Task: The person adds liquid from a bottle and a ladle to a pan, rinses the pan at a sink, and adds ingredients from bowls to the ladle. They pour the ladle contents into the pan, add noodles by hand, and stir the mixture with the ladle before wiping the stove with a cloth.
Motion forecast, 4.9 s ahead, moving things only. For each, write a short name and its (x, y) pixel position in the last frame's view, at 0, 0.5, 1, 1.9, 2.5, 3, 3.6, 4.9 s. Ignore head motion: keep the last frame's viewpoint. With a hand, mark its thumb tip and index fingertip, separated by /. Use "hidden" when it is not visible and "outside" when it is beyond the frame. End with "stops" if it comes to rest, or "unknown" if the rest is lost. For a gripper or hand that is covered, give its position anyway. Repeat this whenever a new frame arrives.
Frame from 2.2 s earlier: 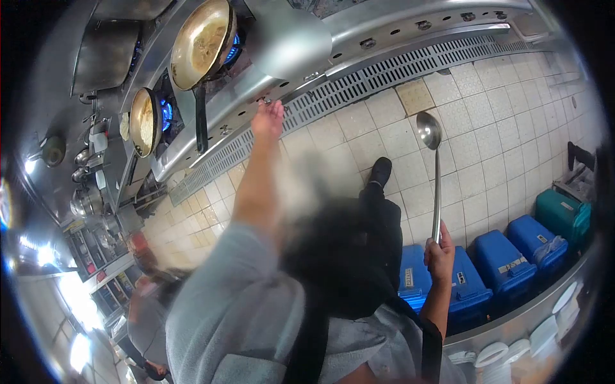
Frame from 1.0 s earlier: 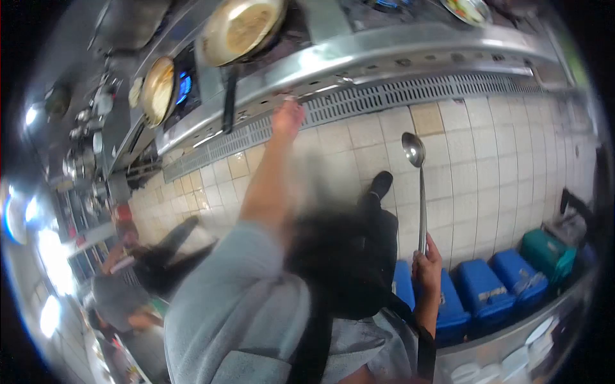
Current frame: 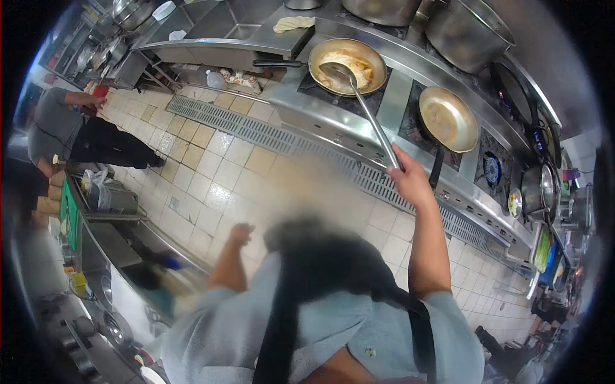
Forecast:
long steel ladle: (364, 108) (363, 83) (368, 93) (344, 78) (363, 95) (347, 82) (363, 96) (394, 112)
left hand: (253, 227)/(249, 223) (255, 222)/(252, 220) (251, 100)/(243, 92) (280, 80)/(280, 86) (247, 117)/(249, 118) (222, 168)/(223, 168) (172, 27)/(176, 16) unknown
right hand: (392, 169)/(396, 147) (383, 143)/(388, 121) (385, 155)/(391, 135) (329, 125)/(346, 116) (339, 145)/(357, 137) (331, 126)/(347, 118) (345, 145)/(362, 136) (384, 145)/(395, 139)

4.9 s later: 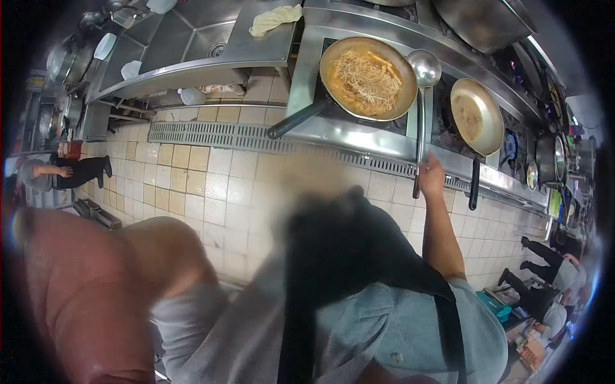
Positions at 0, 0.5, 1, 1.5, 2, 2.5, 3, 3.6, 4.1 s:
long steel ladle: (422, 113) (422, 119) (422, 119) (422, 119) (422, 119) (422, 119) (422, 119) (421, 117) (438, 125)
right hand: (420, 158)/(428, 147) (352, 92)/(369, 73) (510, 315)/(387, 80) outside (440, 239)/(438, 240) (395, 288)/(397, 287) (395, 235)/(395, 234) (409, 178)/(416, 175) (409, 205)/(417, 192)

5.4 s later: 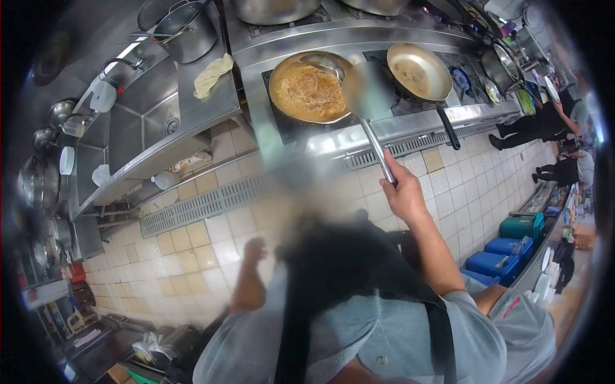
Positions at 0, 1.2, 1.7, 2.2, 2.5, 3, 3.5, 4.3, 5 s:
long steel ladle: (362, 119) (463, 105) (440, 105) stops
metal stove knob: hidden hidden (325, 163) (311, 170) (319, 166) (323, 165) (325, 164) (317, 165) (312, 167)
left hand: (261, 237)/(263, 237) (333, 176)/(318, 170) (334, 157)/(327, 154) (320, 165)/(310, 161) (330, 162)/(315, 161) (334, 159)/(322, 159) (331, 160)/(326, 159) (323, 163)/(321, 163) (319, 166)/(310, 162)
right hand: (385, 178)/(388, 150) (480, 133)/(474, 126) (463, 145)/(456, 143) (442, 222)/(438, 223) (439, 226)/(435, 226) stops

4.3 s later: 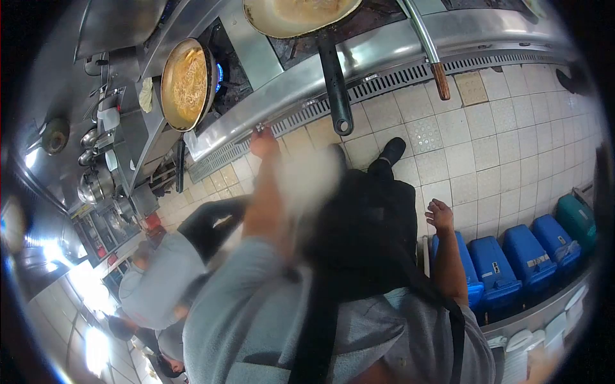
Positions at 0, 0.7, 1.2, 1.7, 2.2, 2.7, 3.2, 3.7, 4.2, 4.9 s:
frying pan with thin brown sauce: (302, 5) (302, 5) (302, 5) (302, 5) (302, 5) (302, 5) outside outside outside outside
metal stove knob: (259, 128) (259, 128) (260, 129) (265, 130) (277, 131) hidden hidden hidden hidden hidden
left hand: (265, 124)/(263, 124) (264, 127)/(256, 124) (267, 125)/(255, 124) (270, 124)/(258, 123) (292, 134)/(281, 129) (303, 119)/(319, 117) (378, 85)/(368, 78) (362, 80)/(358, 82) (327, 91)/(323, 90) (288, 133)/(303, 125)
right hand: (430, 201)/(431, 198) (429, 201)/(430, 197) (433, 198)/(433, 196) (443, 193)/(444, 190) (483, 138)/(482, 134) (542, 22)/(536, 22) unknown

